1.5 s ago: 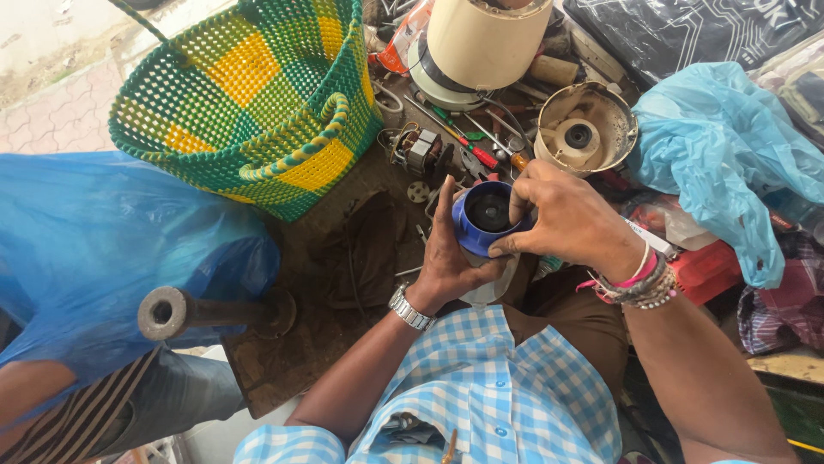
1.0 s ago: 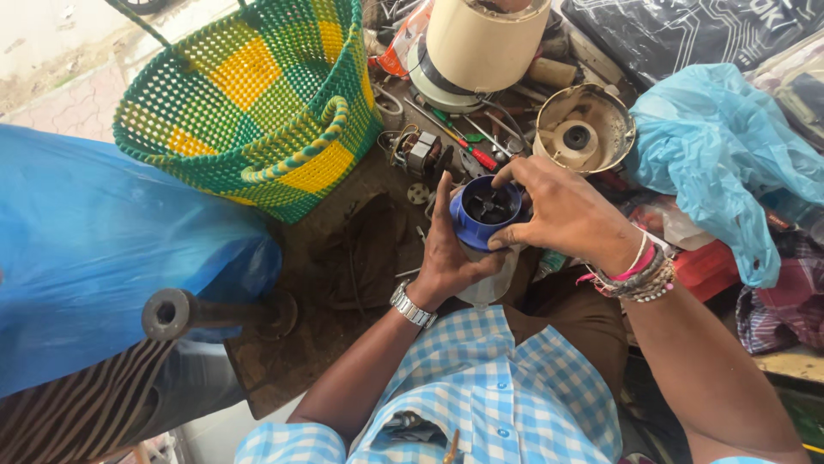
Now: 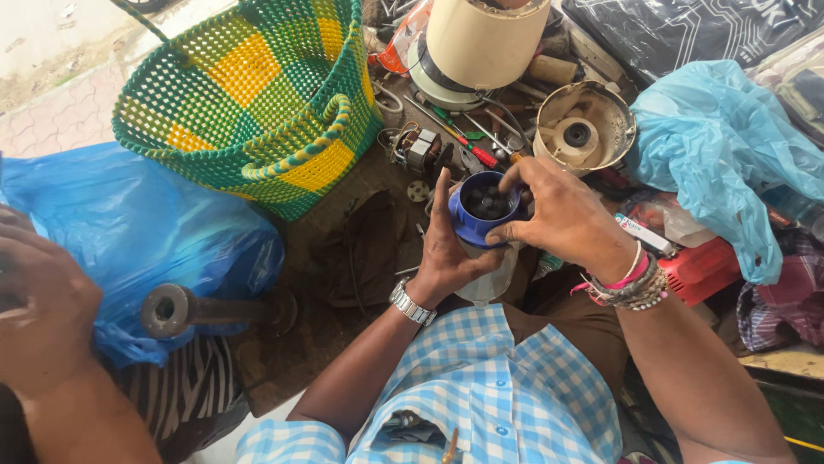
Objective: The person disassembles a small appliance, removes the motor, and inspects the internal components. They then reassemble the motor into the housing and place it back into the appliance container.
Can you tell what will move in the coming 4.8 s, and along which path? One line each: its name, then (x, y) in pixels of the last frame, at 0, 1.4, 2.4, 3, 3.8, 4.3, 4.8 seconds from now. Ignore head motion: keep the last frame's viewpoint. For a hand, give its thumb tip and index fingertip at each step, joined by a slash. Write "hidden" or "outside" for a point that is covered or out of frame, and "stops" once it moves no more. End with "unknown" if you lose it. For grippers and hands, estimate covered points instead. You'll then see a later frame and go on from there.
clear blender jar with blue base: (485, 235) (488, 238) (492, 238) (496, 234) (386, 165) (366, 167) (366, 167)
blue motor armature with white fan: hidden (369, 288) (369, 288) (369, 288) (369, 288) (368, 273) (400, 272)
left hand: (502, 253)/(441, 170) (506, 256)/(442, 172) (490, 309)/(445, 247) (510, 278)/(457, 206) (384, 207)/(369, 168) (388, 264)/(363, 242) (413, 287)/(393, 261)
right hand: (492, 243)/(507, 190) (494, 244)/(491, 201) (512, 241)/(529, 199) (508, 244)/(529, 203) (483, 285)/(499, 247) (504, 287)/(510, 268) (508, 286)/(513, 271)

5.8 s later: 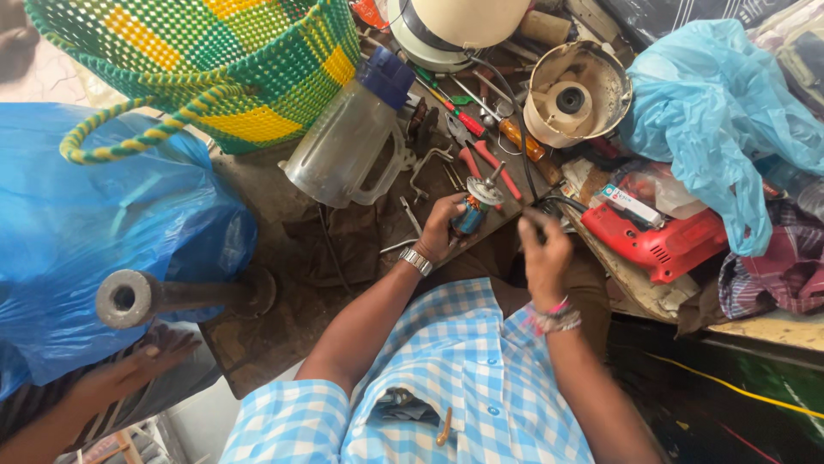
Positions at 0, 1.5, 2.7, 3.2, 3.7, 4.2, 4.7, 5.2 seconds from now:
blue motor armature with white fan: (472, 215) (474, 212) (468, 195) stops
left hand: (459, 206)/(481, 204) (478, 224)/(489, 211) (456, 183)/(478, 196) stops
right hand: (523, 220)/(527, 210) (604, 195)/(540, 191) (537, 237)/(532, 234) stops

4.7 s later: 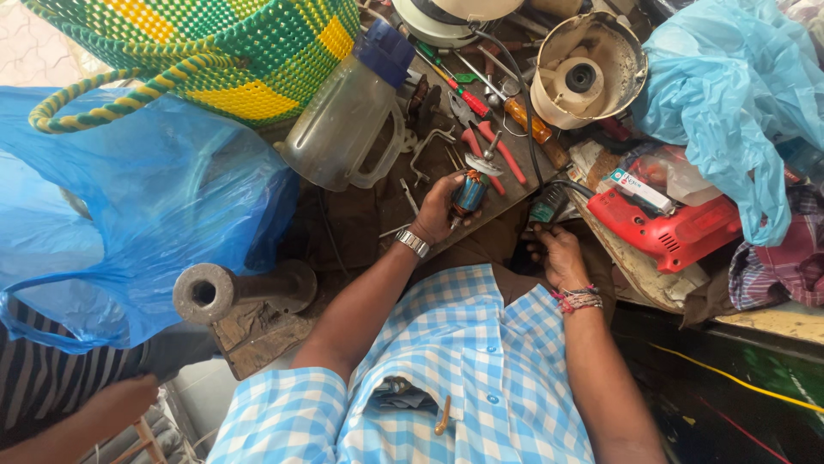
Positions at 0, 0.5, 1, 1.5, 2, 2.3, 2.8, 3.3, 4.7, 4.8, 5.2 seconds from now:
blue motor armature with white fan: (472, 189) (473, 190) (473, 191) (472, 190) (489, 201) (505, 231) (505, 235) (485, 197) (433, 239) (446, 256) (441, 256)
left hand: (459, 176)/(483, 180) (459, 175)/(483, 180) (458, 175)/(483, 178) (458, 175)/(483, 176) (503, 221)/(496, 194) (508, 249)/(509, 209) (506, 253)/(508, 212) (501, 214)/(491, 182) (424, 246)/(447, 227) (445, 266)/(465, 241) (444, 268)/(459, 240)
right hand: (537, 228)/(534, 226) (537, 228)/(533, 226) (537, 228)/(533, 225) (537, 228)/(533, 226) (537, 228)/(534, 227) (537, 231)/(532, 225) (537, 230)/(532, 227) (535, 229)/(531, 229) (494, 248)/(453, 262) (498, 231)/(443, 252) (532, 258)/(458, 254)

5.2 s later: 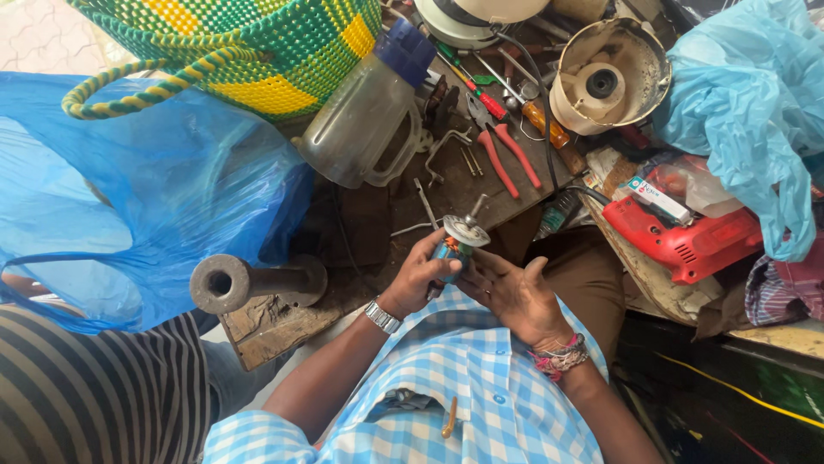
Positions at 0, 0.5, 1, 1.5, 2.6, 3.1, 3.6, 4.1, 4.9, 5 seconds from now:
blue motor armature with white fan: (452, 253) (464, 243) (464, 132) (446, 134) (650, 156) (613, 162) (550, 160) (541, 157) stops
left hand: (455, 265)/(471, 237) (479, 256)/(485, 234) (472, 170)/(462, 98) (450, 166)/(439, 106) (454, 176)/(477, 154) (455, 180)/(471, 164) (485, 168)/(502, 144) (487, 169)/(502, 143) (491, 175)/(506, 143) (493, 179)/(505, 141)
right hand: (545, 258)/(469, 251) (549, 257)/(467, 253) (521, 241)/(491, 235) (508, 198)/(500, 146) (685, 179)/(697, 142) (649, 181)/(662, 137) (576, 178)/(593, 127) (567, 186)/(575, 122) (589, 169)/(565, 132) (590, 167)/(564, 134)

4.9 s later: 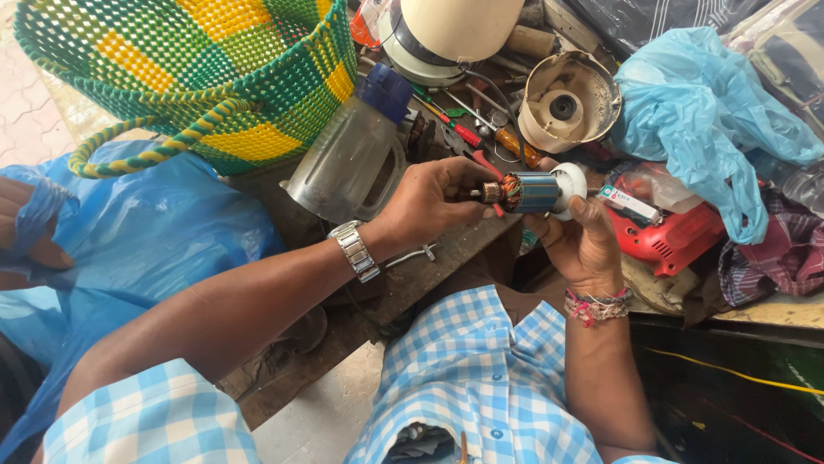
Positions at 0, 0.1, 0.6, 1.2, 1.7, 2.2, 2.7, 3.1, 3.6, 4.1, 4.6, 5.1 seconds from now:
blue motor armature with white fan: (532, 192) (533, 193) (535, 196) (534, 197) (534, 201) (532, 199) (525, 199) (518, 191) (488, 215) (485, 219) stops
left hand: (489, 212)/(498, 180) (491, 215)/(497, 178) (484, 221)/(516, 190) (481, 224)/(511, 192) (481, 224)/(510, 198) (479, 224)/(492, 174) (480, 222)/(491, 167) (477, 203)/(488, 168) (465, 185)/(476, 159) (462, 179)/(474, 168) stops
right hand: (577, 198)/(547, 164) (577, 196)/(546, 167) (580, 194)/(549, 173) (579, 195)/(543, 173) (581, 202)/(546, 174) (572, 209)/(545, 167) (559, 212)/(535, 166) (580, 219)/(535, 170) (504, 253)/(482, 222) (495, 259)/(482, 225) (487, 261)/(489, 225) (487, 262)/(483, 228)

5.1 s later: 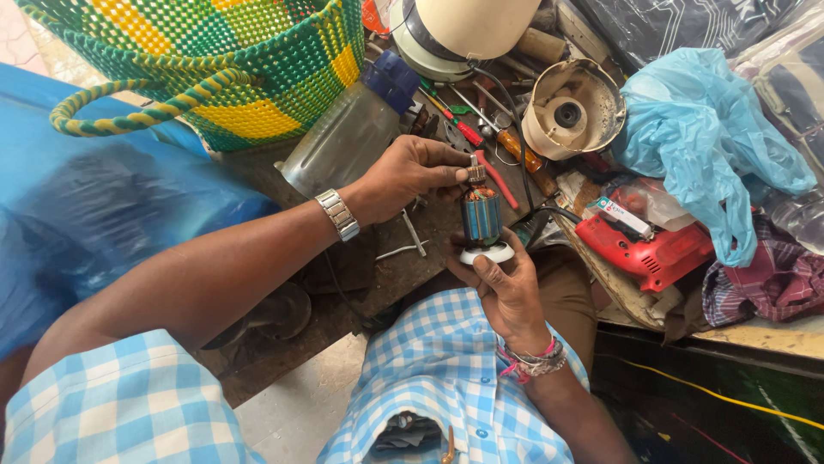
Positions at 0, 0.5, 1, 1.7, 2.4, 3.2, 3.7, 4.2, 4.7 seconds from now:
blue motor armature with white fan: (482, 217) (484, 218) (495, 218) (491, 219) (488, 220) (487, 219) (491, 217) (497, 220) (501, 227)
left hand: (468, 174)/(478, 165) (466, 176)/(476, 167) (476, 195)/(499, 185) (476, 197)/(499, 189) (475, 198)/(493, 189) (472, 194)/(491, 190) (473, 200)/(496, 180) (473, 220)/(502, 186) (475, 221)/(499, 194)
right hand: (483, 258)/(481, 225) (492, 258)/(478, 226) (466, 255)/(498, 209) (460, 255)/(501, 210) (459, 255)/(502, 211) (458, 256)/(497, 210) (473, 260)/(492, 211) (529, 255)/(480, 238) (545, 241)/(480, 252)

